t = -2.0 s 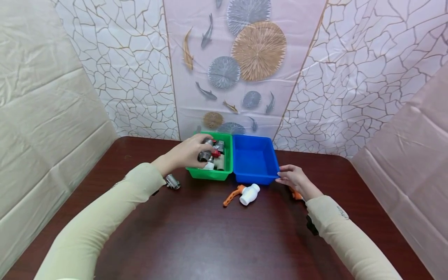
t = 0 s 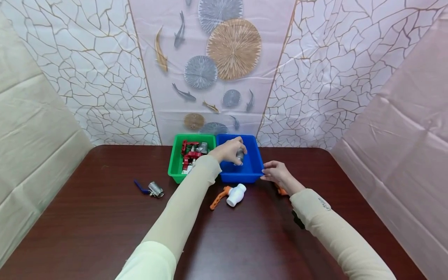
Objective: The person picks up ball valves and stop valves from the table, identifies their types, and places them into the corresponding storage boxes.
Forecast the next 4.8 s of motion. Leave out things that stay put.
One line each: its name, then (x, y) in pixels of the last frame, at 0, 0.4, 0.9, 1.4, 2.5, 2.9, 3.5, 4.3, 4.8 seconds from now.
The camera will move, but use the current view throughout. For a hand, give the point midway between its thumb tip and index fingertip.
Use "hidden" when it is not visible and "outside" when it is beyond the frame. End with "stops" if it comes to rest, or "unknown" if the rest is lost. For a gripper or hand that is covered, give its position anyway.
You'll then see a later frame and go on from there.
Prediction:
large steel ball valve: (240, 156) (236, 158) (231, 157) stops
left hand: (249, 159) (244, 159) (236, 159) (241, 157) (237, 161) (231, 162) (222, 175) (220, 182) unknown
right hand: (267, 168) (267, 168) (266, 168) (267, 168) (266, 168) (266, 168) (266, 167) (259, 160) (232, 190)

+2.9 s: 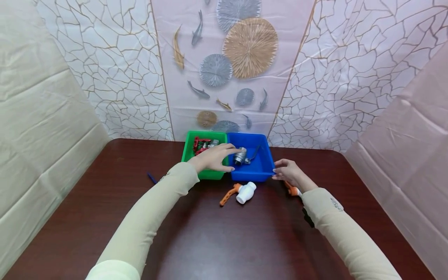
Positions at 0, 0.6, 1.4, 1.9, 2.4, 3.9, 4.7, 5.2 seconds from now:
white ball valve with orange handle: (243, 192) (243, 192) (243, 192) (243, 192) (241, 194) (243, 188) (251, 159) (251, 155)
left hand: (242, 160) (233, 173) (231, 179) unknown
right hand: (278, 168) (278, 167) (271, 160) (243, 188) (238, 192) (240, 187) (251, 155) (252, 152)

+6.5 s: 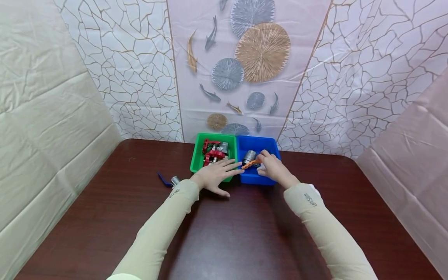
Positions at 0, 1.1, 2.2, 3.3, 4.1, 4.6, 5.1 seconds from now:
right hand: (261, 165) (258, 168) (257, 169) (261, 166) (266, 161) (276, 158) (285, 161)

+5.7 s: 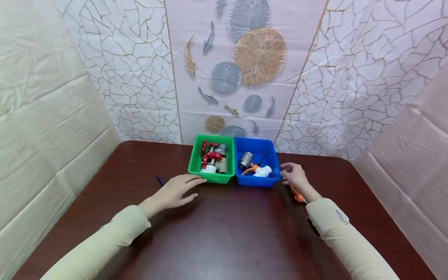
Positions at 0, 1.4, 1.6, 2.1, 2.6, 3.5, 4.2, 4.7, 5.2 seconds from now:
small steel ball valve with blue handle: (160, 180) (176, 188) (176, 188) (176, 185) (177, 183) (177, 165) (190, 154) (221, 152) (242, 158)
left hand: (207, 187) (186, 188) (186, 188) (187, 183) (187, 184) (189, 167) (202, 156) (232, 153) (249, 161)

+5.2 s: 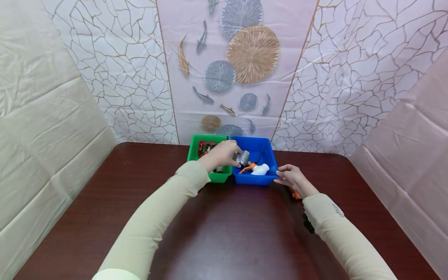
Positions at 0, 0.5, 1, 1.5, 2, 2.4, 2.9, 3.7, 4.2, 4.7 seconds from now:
small steel ball valve with blue handle: (237, 157) (248, 163) (245, 166) (244, 168) stops
left hand: (246, 160) (255, 166) (254, 168) (254, 168) (254, 170) (255, 172) (246, 174) (240, 183) unknown
right hand: (281, 171) (281, 171) (281, 171) (281, 170) (281, 171) (281, 171) (281, 170) (281, 170) (281, 170) (292, 171)

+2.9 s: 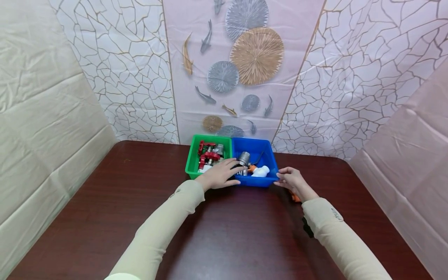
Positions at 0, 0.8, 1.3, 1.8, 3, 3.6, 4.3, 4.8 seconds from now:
white ball valve with orange handle: (297, 198) (297, 198) (297, 198) (297, 198) (303, 196) (301, 195) (302, 196) (301, 189)
left hand: (247, 175) (241, 185) unknown
right hand: (281, 172) (281, 172) (282, 172) (293, 174) (303, 198) (299, 197) (299, 195) (299, 188)

